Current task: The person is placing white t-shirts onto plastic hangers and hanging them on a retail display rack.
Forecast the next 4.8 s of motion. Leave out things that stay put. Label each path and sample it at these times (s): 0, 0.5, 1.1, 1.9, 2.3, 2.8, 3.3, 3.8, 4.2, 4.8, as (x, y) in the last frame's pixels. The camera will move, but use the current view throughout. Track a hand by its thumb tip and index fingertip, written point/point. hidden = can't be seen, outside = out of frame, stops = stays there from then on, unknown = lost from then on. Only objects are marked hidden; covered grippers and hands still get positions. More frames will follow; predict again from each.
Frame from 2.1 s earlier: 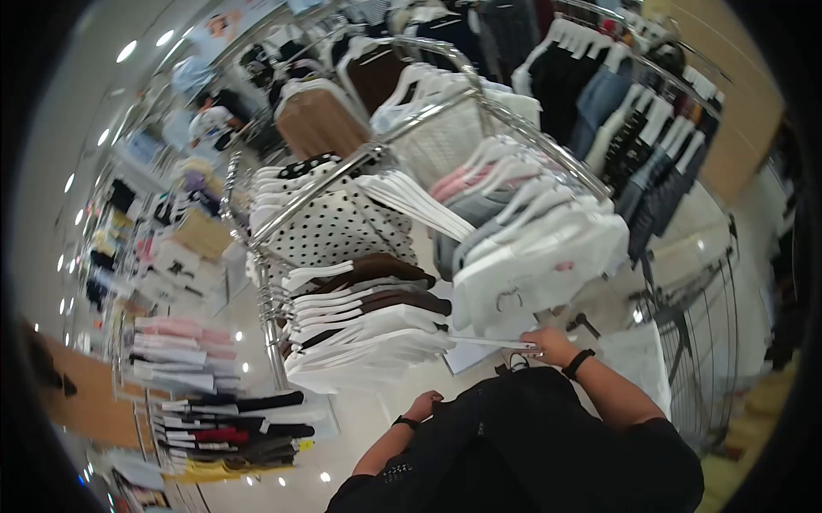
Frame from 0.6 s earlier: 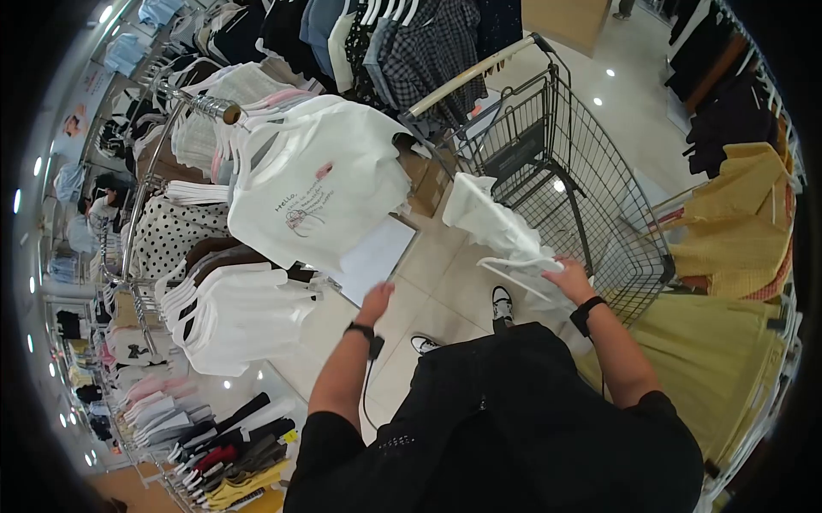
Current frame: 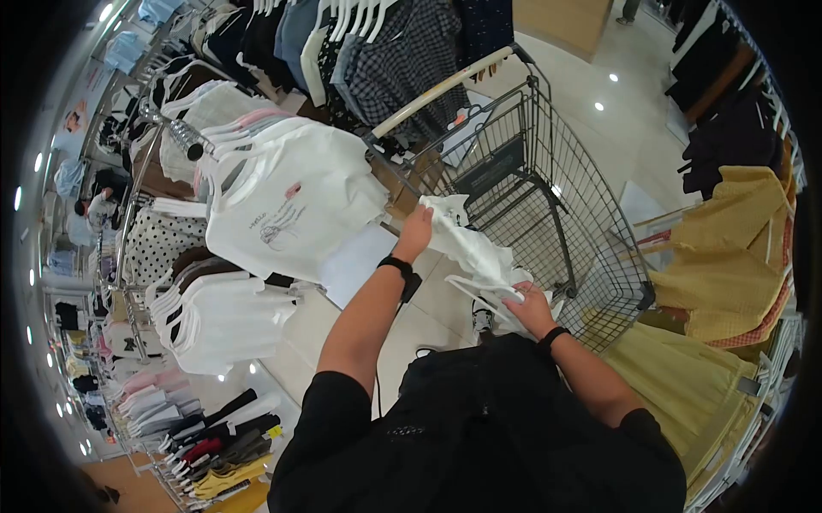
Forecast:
white plastic hanger: (488, 291) (454, 314) (386, 322) (357, 348) (380, 368) (362, 381) (347, 390) (322, 402) (330, 386) (278, 363)
white printed t-shirt: (467, 246) (397, 249) (338, 320) (352, 337) (314, 377) (298, 391) (263, 399) (282, 413) (274, 388) (269, 356)
left hand: (430, 206)/(423, 211) (313, 285)/(330, 256) (247, 384)/(258, 365) (279, 399)/(283, 392) (208, 437)/(208, 426) (209, 449)/(208, 446) (206, 437)/(217, 438) (179, 447)/(197, 444) (160, 408)/(171, 397) (189, 377)/(204, 370)
right hand: (506, 300)/(511, 293) (479, 308)/(474, 293) (393, 323)/(376, 312) (349, 382)/(337, 377) (363, 371)/(351, 364) (357, 398)/(349, 396) (354, 385)/(347, 383) (334, 388)/(323, 390) (340, 376)/(323, 383) (293, 345)/(291, 348)

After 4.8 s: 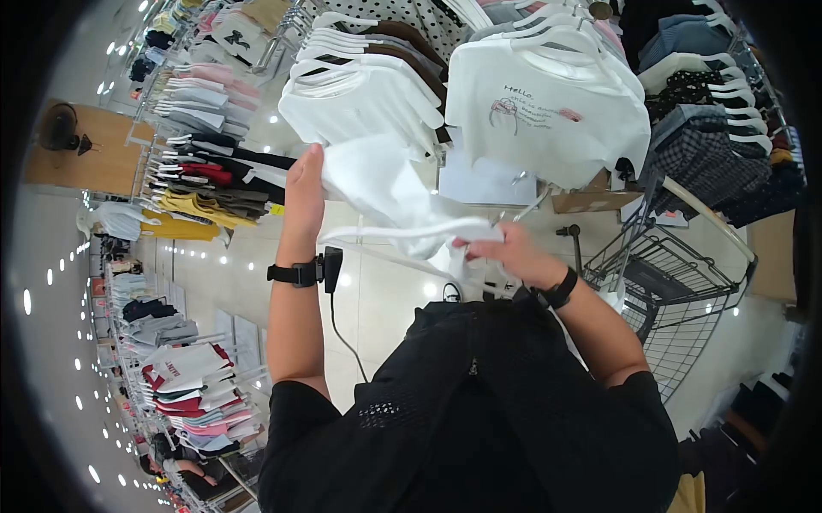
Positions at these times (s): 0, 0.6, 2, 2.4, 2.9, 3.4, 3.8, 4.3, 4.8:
white plastic hanger: (430, 239) (352, 214) (321, 228) (347, 240) (323, 225) (362, 232) (366, 259) (388, 232) (516, 126)
white printed t-shirt: (392, 192) (420, 236) (327, 251) (355, 254) (352, 267) (359, 255) (395, 269) (417, 261) (493, 195)
left hand: (316, 148)/(338, 156) (401, 270)/(398, 237) (252, 219)/(245, 229) (283, 220)/(272, 226) (279, 229)/(273, 222) (265, 221)/(255, 208) (328, 238)/(324, 236) (371, 242)/(374, 232) (456, 133)/(456, 125)
right hand: (471, 248)/(458, 242) (404, 219)/(386, 211) (386, 250)/(371, 268) (394, 259)/(392, 272) (408, 250)/(368, 241) (428, 234)/(414, 249) (398, 247)/(407, 256) (402, 231)/(423, 227) (545, 148)/(562, 164)

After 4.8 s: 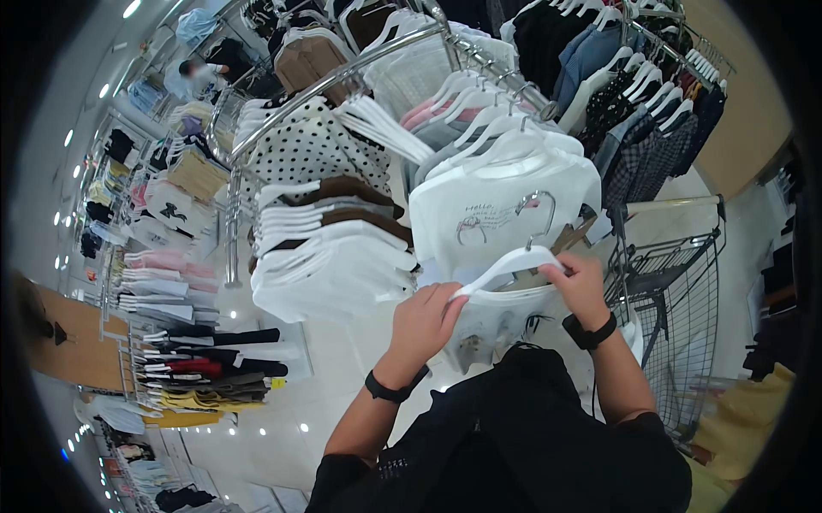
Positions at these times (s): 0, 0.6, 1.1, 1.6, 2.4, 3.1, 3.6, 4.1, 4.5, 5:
white plastic hanger: (514, 267) (529, 196) (529, 181) (512, 179) (510, 154) stops
white printed t-shirt: (503, 321) (517, 248) (528, 236) (519, 233) (510, 218) stops
white plastic hanger: hidden hidden hidden hidden (384, 125) (370, 157) (431, 173) (513, 324) (568, 403) (596, 396)
left hand: (463, 296)/(459, 288) (496, 218)/(491, 213) (496, 201)/(491, 195) (454, 219)/(438, 201) (384, 362)/(386, 363) (377, 357)/(378, 353) (402, 340)/(405, 337) (412, 355)/(414, 353) (427, 396)/(429, 395) (455, 380)/(456, 383)
right hand: (540, 268)/(556, 271) (555, 187)/(572, 190) (554, 170)/(570, 172) (557, 156)/(563, 143) (398, 137)/(401, 120) (365, 152)/(369, 157) (434, 234)/(439, 238) (519, 333)/(528, 333) (566, 408)/(572, 409) (609, 415)/(607, 417)

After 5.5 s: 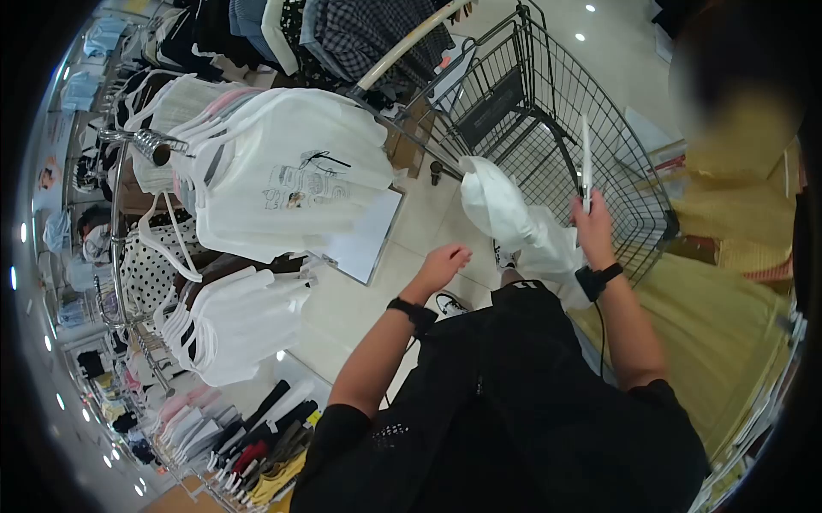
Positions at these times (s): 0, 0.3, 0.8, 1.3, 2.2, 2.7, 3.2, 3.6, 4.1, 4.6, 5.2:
white plastic hanger: (586, 167) (565, 175) (531, 152) (436, 206) (340, 329) (297, 386) (301, 424) (299, 339) (342, 258) (316, 237) (346, 368)
white printed t-shirt: (516, 221) (509, 208) (439, 235) (367, 346) (364, 406) (338, 413) (356, 421) (359, 369) (392, 330) (355, 345) (328, 378)
left hand: (467, 248)/(467, 251) (503, 211)/(499, 210) (340, 239)/(354, 208) (295, 431)/(309, 406) (316, 479)/(317, 475) (338, 431)/(340, 433) (347, 414)/(346, 404) (358, 381)/(355, 369) (355, 356)/(364, 341) (323, 358)/(332, 349) (288, 401)/(303, 402)
right hand: (572, 199)/(577, 199) (554, 207)/(559, 204) (530, 187)/(532, 174) (432, 268)/(431, 240) (384, 373)/(376, 370) (337, 404)/(337, 396) (335, 427)/(326, 420) (346, 352)/(344, 344) (387, 279)/(388, 267) (359, 197)/(352, 216) (323, 308)/(345, 319)

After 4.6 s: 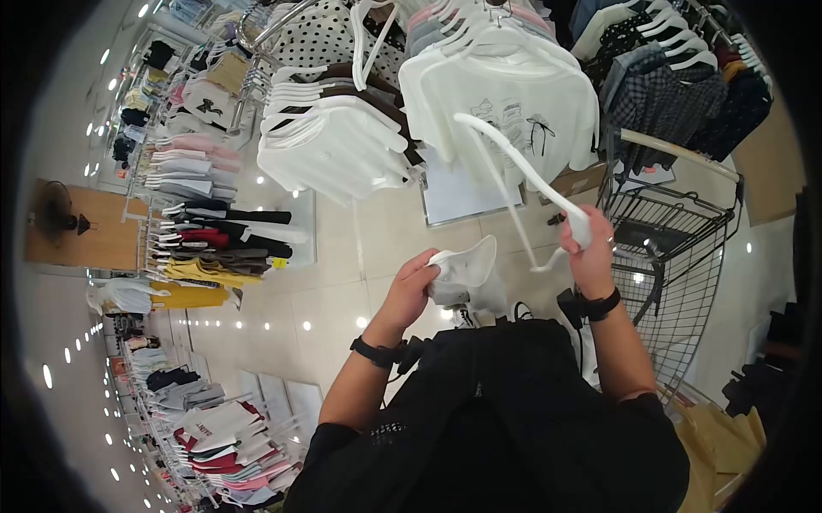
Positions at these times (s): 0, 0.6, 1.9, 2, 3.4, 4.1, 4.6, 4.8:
white plastic hanger: (533, 186) (423, 279) (355, 297) (340, 294) (345, 174) (313, 19) (396, 18) (425, 15)
white printed t-shirt: (466, 277) (404, 272) (352, 309) (338, 307) (342, 250) (329, 112) (384, 62) (402, 58)
left hand: (436, 259)/(451, 262) (357, 254)/(368, 267) (328, 295)/(333, 292) (327, 297)/(331, 294) (375, 333)/(378, 332) (369, 313)/(374, 314) (370, 289)/(374, 289) (365, 257)/(367, 257)
right hand: (591, 207)/(569, 207) (472, 227)/(469, 250) (364, 290)/(376, 289) (342, 292)/(355, 289) (359, 208)/(364, 201) (336, 55)/(339, 53) (432, 29)/(426, 18) (467, 28)/(459, 14)

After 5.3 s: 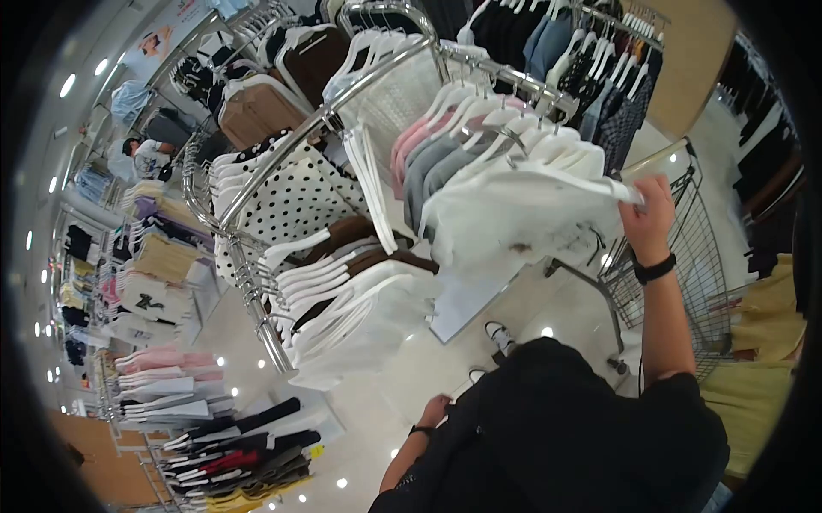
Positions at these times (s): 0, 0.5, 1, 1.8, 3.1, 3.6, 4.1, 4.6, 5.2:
white plastic hanger: (575, 181) (603, 155) (547, 172) (538, 169) (525, 153) (535, 158) stops
white printed t-shirt: (527, 228) (572, 253) (553, 220) (547, 206) (546, 199) (552, 200) (550, 203) (541, 217) (541, 217)
white plastic hanger: hidden (372, 183) (372, 183) (372, 183) (372, 183) (372, 183) (372, 183) (369, 175) (400, 174)
left hand: (450, 399)/(451, 397) (451, 401)/(456, 402) (486, 375)/(489, 373) (515, 233)/(507, 220) (495, 194)/(491, 161) (504, 202)/(501, 167) (510, 205)/(498, 171) (427, 226)/(405, 210) (427, 194)/(434, 195)
right hand: (627, 194)/(634, 180) (664, 201)/(664, 193) (602, 171)/(600, 166) (592, 153)/(585, 140) (552, 138)/(536, 105) (560, 141)/(544, 113) (558, 147)/(545, 115) (577, 228)/(581, 195) (592, 323)/(593, 320)

